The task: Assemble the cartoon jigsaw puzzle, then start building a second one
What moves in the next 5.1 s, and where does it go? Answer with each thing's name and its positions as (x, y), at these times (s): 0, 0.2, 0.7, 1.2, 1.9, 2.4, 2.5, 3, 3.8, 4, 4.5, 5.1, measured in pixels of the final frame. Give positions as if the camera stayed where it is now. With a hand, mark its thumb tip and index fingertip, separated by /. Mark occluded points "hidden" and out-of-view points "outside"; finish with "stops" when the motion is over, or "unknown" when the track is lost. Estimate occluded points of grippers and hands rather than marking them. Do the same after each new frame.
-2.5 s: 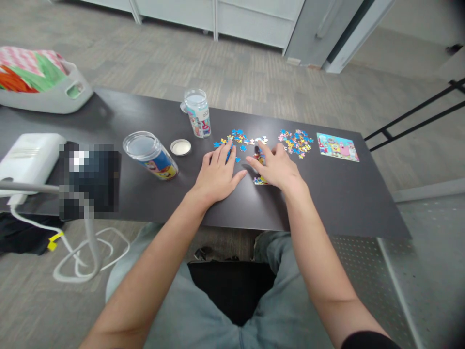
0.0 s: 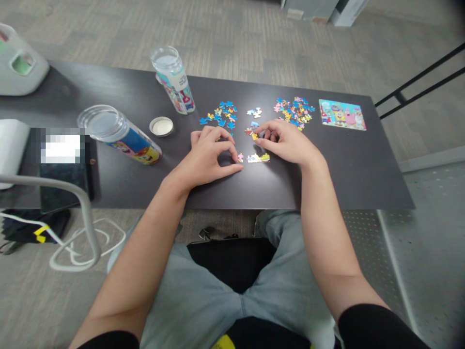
left hand: (239, 167)/(236, 162) (239, 162)/(239, 156) (242, 162)/(241, 157) (245, 160)/(243, 157) (246, 159)/(245, 160) (245, 162)/(245, 161) (245, 162)/(244, 161) (230, 147)/(232, 142) (229, 138)/(222, 107) (235, 137)/(233, 113) (234, 144)/(236, 127) (238, 146)/(246, 146)
right hand: (255, 143)/(253, 138) (255, 143)/(252, 138) (255, 143)/(250, 137) (254, 144)/(250, 138) (254, 144)/(250, 138) (254, 144)/(250, 138) (254, 144)/(250, 138) (254, 140)/(252, 133) (253, 140)/(253, 130) stops

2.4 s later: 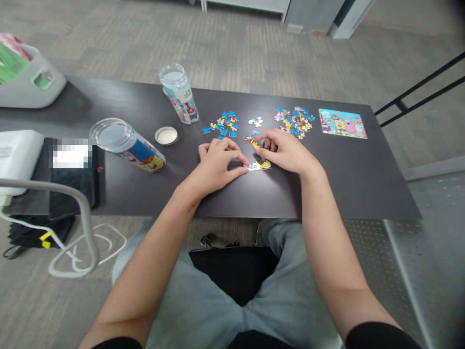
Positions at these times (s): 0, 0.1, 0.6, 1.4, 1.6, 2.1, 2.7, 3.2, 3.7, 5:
red puzzle piece: (249, 140) (249, 140) (249, 140) (249, 140) (249, 140) (249, 140) (249, 140) (251, 142) (247, 150) (237, 165)
left hand: (246, 169)/(247, 169) (246, 170)/(246, 169) (232, 155)/(234, 151) (231, 147)/(224, 117) (237, 146)/(235, 123) (236, 152)/(238, 135) (240, 155)/(248, 154) (230, 145)/(233, 147) (237, 157)/(247, 155) (237, 166)/(233, 165)
right hand: (256, 152)/(252, 146) (255, 152)/(252, 146) (256, 148)/(254, 141) (254, 148)/(254, 138) (254, 148)/(254, 138) (254, 148)/(254, 137) (260, 145)/(255, 136) (258, 145)/(250, 141) stops

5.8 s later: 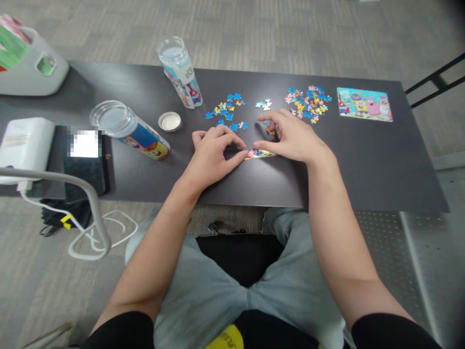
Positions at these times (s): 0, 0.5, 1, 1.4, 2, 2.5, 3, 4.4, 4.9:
yellow patterned puzzle piece: hidden hidden hidden hidden hidden hidden hidden (223, 129) (222, 120)
left hand: (246, 152)/(243, 151) (244, 156)/(242, 156) (239, 153)/(237, 149) (226, 134)/(229, 120) (217, 128)/(226, 122) (217, 129)/(222, 124) (213, 124)/(216, 103) (220, 130)/(222, 128) (218, 125)/(219, 121)
right hand: (254, 147)/(255, 123) (253, 148)/(255, 124) (253, 140)/(255, 123) (256, 136)/(256, 123) (272, 133)/(271, 122) (273, 130)/(269, 123) (271, 132)/(269, 122) stops

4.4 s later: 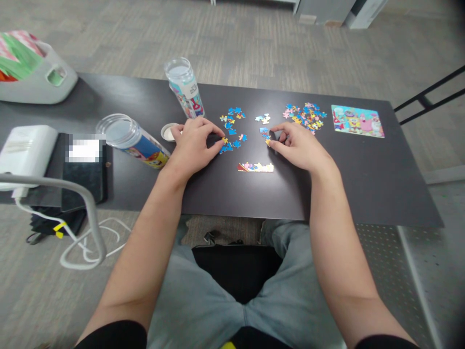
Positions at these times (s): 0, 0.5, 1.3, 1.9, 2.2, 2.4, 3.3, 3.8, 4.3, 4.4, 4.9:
joined strip of puzzle pieces: (256, 168) (256, 168) (256, 168) (256, 168) (256, 168) (256, 168) (256, 168) (258, 166) (268, 166) stops
blue puzzle piece: hidden hidden (221, 150) (221, 150) (221, 148) (230, 149) (229, 166) (231, 166) stops
yellow patterned puzzle piece: (225, 141) (223, 132) (213, 146) (208, 148) stops
left hand: (221, 142)/(223, 139) (219, 136)/(220, 132) (206, 146)/(209, 144) (218, 148)/(217, 144) (220, 146)/(217, 140) (230, 151)/(226, 149) (230, 159)/(227, 159) (234, 171)/(228, 166) (240, 170)/(232, 165) (237, 163)/(231, 161) (217, 146)/(221, 145)
right hand: (269, 144)/(269, 135) (268, 144)/(268, 137) (268, 144)/(268, 136) (269, 145)/(268, 136) (268, 144)/(268, 137) (268, 145)/(267, 137) (265, 148)/(264, 133) (266, 172)/(264, 130) (269, 157)/(272, 132) (265, 154)/(266, 134) (280, 127)/(274, 126)

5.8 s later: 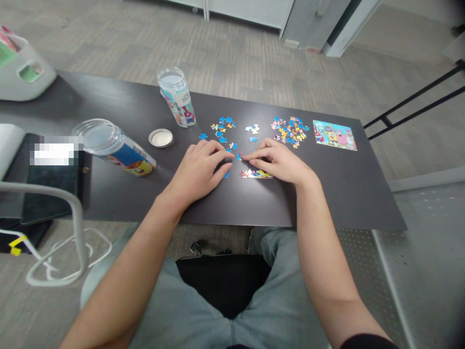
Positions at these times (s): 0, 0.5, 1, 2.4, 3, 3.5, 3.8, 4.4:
blue puzzle piece: (226, 175) hidden hidden (224, 172) (232, 172) (235, 174) (236, 173) (236, 177)
blue and red puzzle piece: (238, 158) (236, 164) (235, 167) (241, 173) hidden hidden hidden hidden
left hand: (228, 165)/(233, 161) (238, 167)/(239, 164) (239, 170)/(233, 166) (227, 176)/(225, 168) (234, 175)/(231, 172) (239, 176)/(234, 174) (238, 176)/(234, 175) (241, 180)/(234, 182)
right hand: (247, 162)/(240, 162) (252, 159)/(247, 155) (251, 160)/(247, 154) (247, 173)/(245, 154) (240, 175)/(239, 154) stops

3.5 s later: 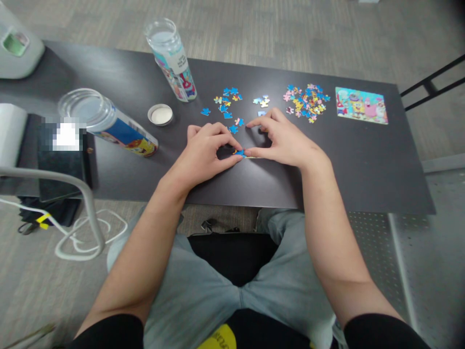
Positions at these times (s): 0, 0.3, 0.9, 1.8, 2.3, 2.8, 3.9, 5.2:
yellow patterned puzzle piece: hidden hidden hidden (202, 134) (206, 139) (210, 148) (212, 153) (222, 155)
blue and yellow puzzle piece: hidden hidden hidden (227, 116) (227, 116) (227, 116) (235, 106) (215, 160)
left hand: (245, 156)/(239, 154) (244, 156)/(239, 154) (247, 160)/(240, 162) (210, 136)/(201, 135) (215, 143)/(204, 144) (225, 152)/(212, 152) (215, 159)/(213, 153) (219, 161)/(218, 155)
right hand: (246, 156)/(244, 130) (246, 156)/(244, 130) (247, 155)/(244, 131) (256, 138)/(254, 125) (258, 135)/(256, 121) (266, 127)/(268, 116) (241, 107)/(241, 103) (221, 159)/(223, 154)

